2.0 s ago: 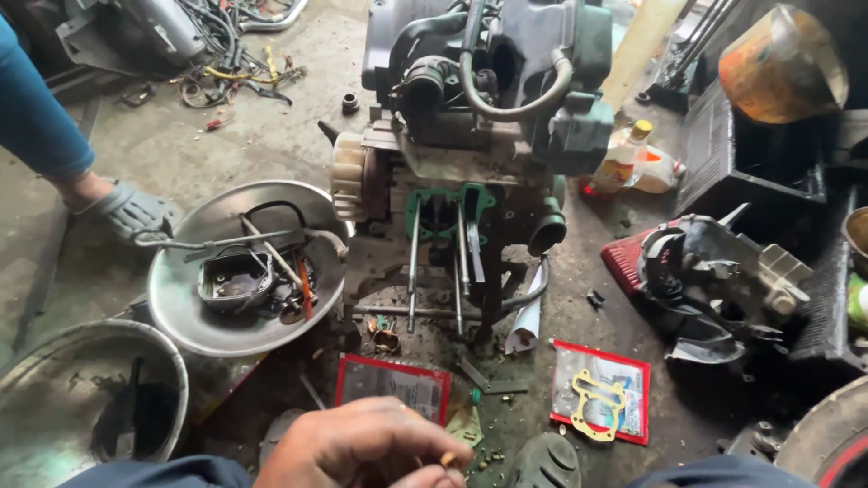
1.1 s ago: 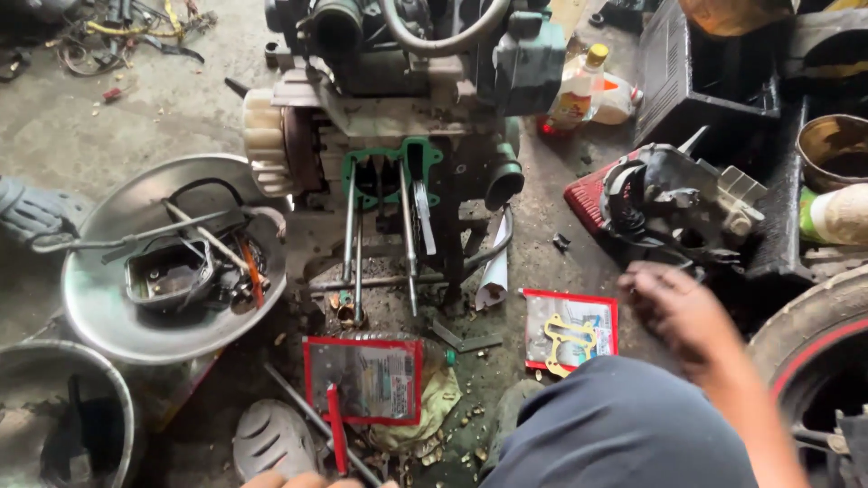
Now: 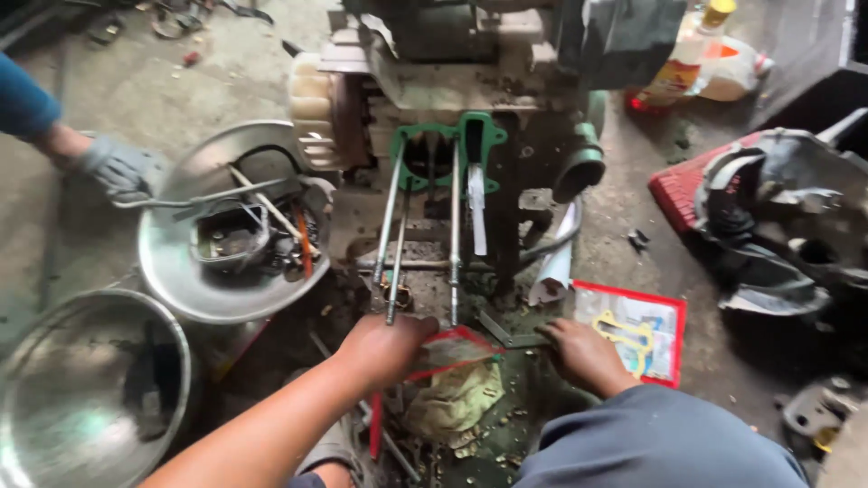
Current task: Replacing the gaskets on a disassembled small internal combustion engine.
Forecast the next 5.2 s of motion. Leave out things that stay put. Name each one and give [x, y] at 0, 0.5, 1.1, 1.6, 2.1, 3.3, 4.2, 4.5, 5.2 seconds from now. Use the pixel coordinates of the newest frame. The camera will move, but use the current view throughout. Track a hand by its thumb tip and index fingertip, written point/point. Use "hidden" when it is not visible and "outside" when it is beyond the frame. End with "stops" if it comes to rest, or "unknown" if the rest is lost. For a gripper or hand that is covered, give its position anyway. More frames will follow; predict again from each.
red-edged plastic gasket packet: [445, 352] [315, 440] outside outside outside outside [410, 412] [421, 480] outside
red plastic packet strip: hidden hidden hidden hidden hidden [273, 203] outside hidden hidden
left hand: [417, 349]/[426, 336] [291, 401]/[314, 360] [81, 427]/[157, 332] [200, 289]/[266, 247] [291, 297]/[300, 273] outside/[61, 258] outside/[179, 466] outside/[244, 411] [174, 419]/[148, 369]
right hand: [555, 350]/[543, 321] [546, 334]/[541, 321] outside [455, 282]/[479, 235] [416, 360]/[377, 293] [600, 315]/[569, 233] [574, 297]/[556, 317] [560, 345]/[536, 343] [523, 291]/[503, 353]

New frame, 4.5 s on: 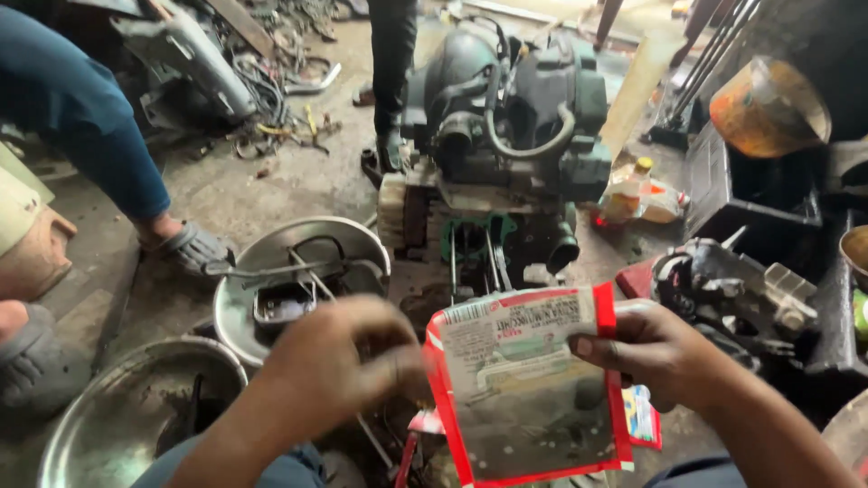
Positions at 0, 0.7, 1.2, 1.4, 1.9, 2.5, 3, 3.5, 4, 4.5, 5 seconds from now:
red-edged plastic gasket packet: [526, 384] [491, 396] [509, 412] [525, 422] [529, 436] [495, 428] [519, 428] [526, 421] [532, 419] [752, 258] [605, 422]
green cylinder base gasket: hidden hidden hidden hidden hidden [456, 366] [438, 359] [415, 353] [447, 295] [434, 356] [426, 381]
thin metal cutting blade: hidden [534, 274] [505, 304] [494, 314] [483, 323] hidden hidden hidden hidden hidden hidden
left hand: [435, 388]/[429, 355] [441, 323]/[452, 291] [450, 334]/[458, 326] [462, 387]/[462, 356] [474, 416]/[462, 384] [438, 366]/[431, 361] [401, 317]/[410, 318] [365, 319]/[381, 301] [367, 317]/[387, 291] [382, 339]/[396, 320] [400, 387]/[422, 378]
right hand: [579, 344]/[564, 350] [556, 313]/[545, 356] [542, 335]/[520, 358] [531, 339]/[502, 361] [510, 344]/[486, 365] [523, 353]/[503, 378] [538, 351]/[509, 382] [553, 346]/[524, 372] [565, 340]/[535, 364] outside/[859, 219] [711, 367]/[715, 385]

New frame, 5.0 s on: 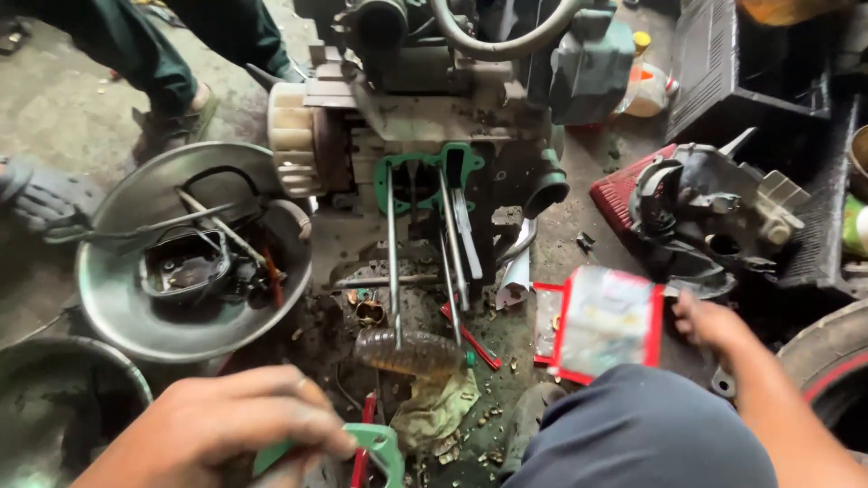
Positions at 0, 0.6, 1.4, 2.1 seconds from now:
green cylinder base gasket: [346, 451] [454, 414] [476, 466] [438, 337]
left hand: [303, 470]/[338, 452] [408, 392]/[433, 348] [423, 463]/[422, 434] [400, 326]/[392, 310]
right hand: [681, 295]/[681, 311] [636, 299]/[637, 287] [533, 411]/[519, 397] [481, 285]/[470, 268]

